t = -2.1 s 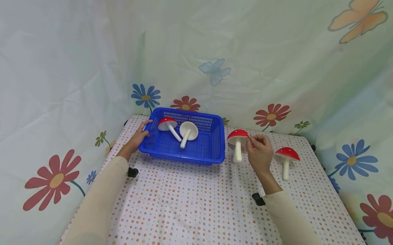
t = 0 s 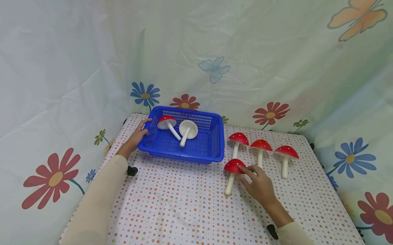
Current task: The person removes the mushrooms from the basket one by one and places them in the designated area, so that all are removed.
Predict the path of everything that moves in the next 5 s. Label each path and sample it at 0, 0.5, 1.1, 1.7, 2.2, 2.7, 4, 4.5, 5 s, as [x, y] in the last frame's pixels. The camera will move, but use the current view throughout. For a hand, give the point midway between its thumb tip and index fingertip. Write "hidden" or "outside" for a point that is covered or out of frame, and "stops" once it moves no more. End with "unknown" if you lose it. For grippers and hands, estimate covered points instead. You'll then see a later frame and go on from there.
red-capped toy mushroom: [233, 173] [243, 170] stops
right hand: [248, 173] [249, 158] [215, 122] [206, 130] unknown

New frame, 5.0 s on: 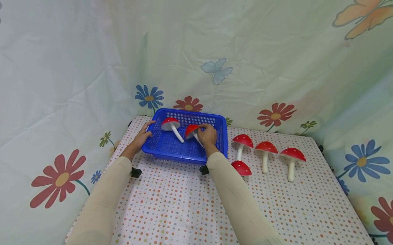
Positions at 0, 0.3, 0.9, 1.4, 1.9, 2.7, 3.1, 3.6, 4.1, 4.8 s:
red-capped toy mushroom: [194, 133] [192, 135] [191, 135] [191, 133] [193, 126] [245, 133] [268, 161] [270, 174] [267, 176] [264, 180]
right hand: [207, 128] [204, 128] [203, 128] [203, 127] [209, 120] [266, 128] [291, 156] [294, 172] [290, 175] [285, 181]

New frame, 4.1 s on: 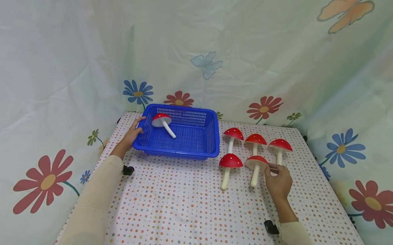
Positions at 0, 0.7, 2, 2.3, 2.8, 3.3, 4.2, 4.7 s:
red-capped toy mushroom: [164, 123] [164, 123] [164, 123] [164, 123] [164, 123] [163, 122] [165, 125] [184, 132]
right hand: [278, 166] [274, 172] [208, 138] [188, 128] [175, 119] [174, 124] [178, 121] [192, 127]

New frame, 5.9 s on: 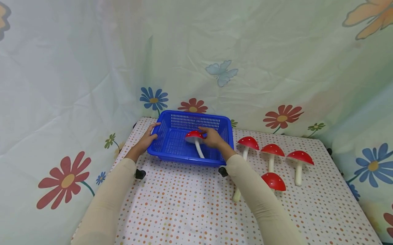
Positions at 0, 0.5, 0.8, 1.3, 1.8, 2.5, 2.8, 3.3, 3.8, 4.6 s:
red-capped toy mushroom: [196, 140] [188, 141] [186, 140] [187, 144] [180, 143] [177, 144] [177, 144] [178, 144] [178, 143] [195, 132]
right hand: [209, 135] [197, 136] [197, 135] [202, 138] [196, 140] [191, 142] [190, 142] [191, 140] [192, 139] [210, 127]

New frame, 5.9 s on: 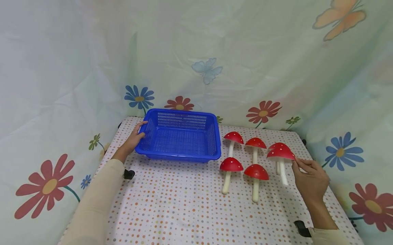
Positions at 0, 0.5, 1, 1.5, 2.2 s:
red-capped toy mushroom: [281, 159] [284, 178] [282, 182] [281, 189] hidden
right hand: [304, 159] [304, 179] [300, 184] [302, 192] unknown

